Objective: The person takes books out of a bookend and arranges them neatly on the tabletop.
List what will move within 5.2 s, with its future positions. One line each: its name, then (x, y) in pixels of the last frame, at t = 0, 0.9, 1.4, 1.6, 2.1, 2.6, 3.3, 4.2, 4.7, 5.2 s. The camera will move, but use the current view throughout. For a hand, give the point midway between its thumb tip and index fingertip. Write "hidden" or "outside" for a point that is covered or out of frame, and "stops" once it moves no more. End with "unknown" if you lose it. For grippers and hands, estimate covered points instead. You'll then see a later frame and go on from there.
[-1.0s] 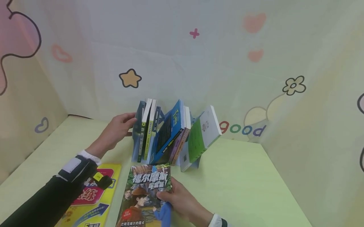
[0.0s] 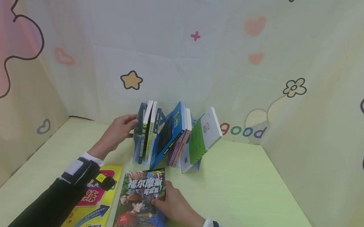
right hand: (161, 187) (162, 190) (163, 187) (162, 187) (165, 184) (181, 167) (220, 136) (215, 122) (210, 126) (211, 131)

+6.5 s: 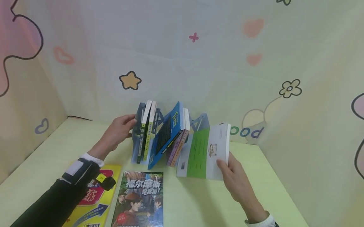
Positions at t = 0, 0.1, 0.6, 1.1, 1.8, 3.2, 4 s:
white and green Wizard of Oz book: (203, 153) (203, 154) (205, 173) (206, 176) (202, 180) (185, 183) (181, 178)
left hand: (143, 117) (143, 117) (143, 117) (138, 116) (191, 174) (198, 195) (185, 176)
right hand: (218, 151) (218, 153) (223, 164) (226, 166) (223, 169) (212, 172) (208, 157)

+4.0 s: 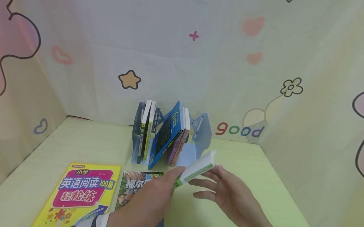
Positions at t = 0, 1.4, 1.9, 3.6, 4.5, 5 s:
white and green Wizard of Oz book: (182, 179) (109, 172) (92, 173) (87, 193) (85, 195) (84, 195)
left hand: (185, 176) (104, 151) (87, 153) (78, 179) (74, 181) (74, 181)
right hand: (209, 158) (213, 126) (209, 126) stops

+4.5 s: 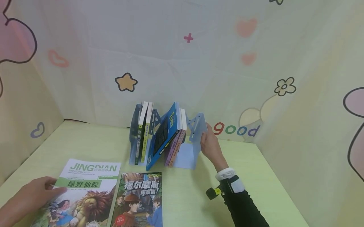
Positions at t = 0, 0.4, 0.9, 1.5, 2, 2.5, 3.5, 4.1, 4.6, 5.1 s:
green Diary of a Wimpy Kid book: (141, 131) (141, 131) (141, 131) (141, 131) (141, 131) (141, 131) (144, 131) (145, 131) (143, 134) (136, 144)

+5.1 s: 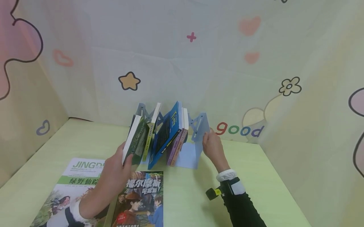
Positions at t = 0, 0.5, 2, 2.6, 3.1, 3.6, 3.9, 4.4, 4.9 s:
green Diary of a Wimpy Kid book: (136, 143) (126, 143) (137, 170) (154, 182) (165, 186) (164, 189) (164, 189) (165, 190) (182, 189)
left hand: (137, 145) (122, 145) (120, 158) (140, 155) (152, 156) (152, 157) (150, 157) (151, 163) (143, 152)
right hand: (206, 131) (207, 132) (206, 139) (196, 156) (184, 166) (173, 180) (172, 178) (174, 177) (188, 176)

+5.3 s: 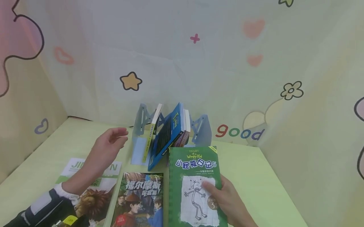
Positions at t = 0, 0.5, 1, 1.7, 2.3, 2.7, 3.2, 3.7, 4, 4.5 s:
green Diary of a Wimpy Kid book: (196, 187) (207, 186) (214, 187) (214, 195) (201, 200) (199, 201) (195, 202) stops
left hand: (133, 132) (140, 119) (143, 118) (145, 120) stops
right hand: (203, 173) (215, 172) (222, 174) (221, 179) (210, 187) (207, 189) (202, 194) (203, 196) (206, 196) (206, 200)

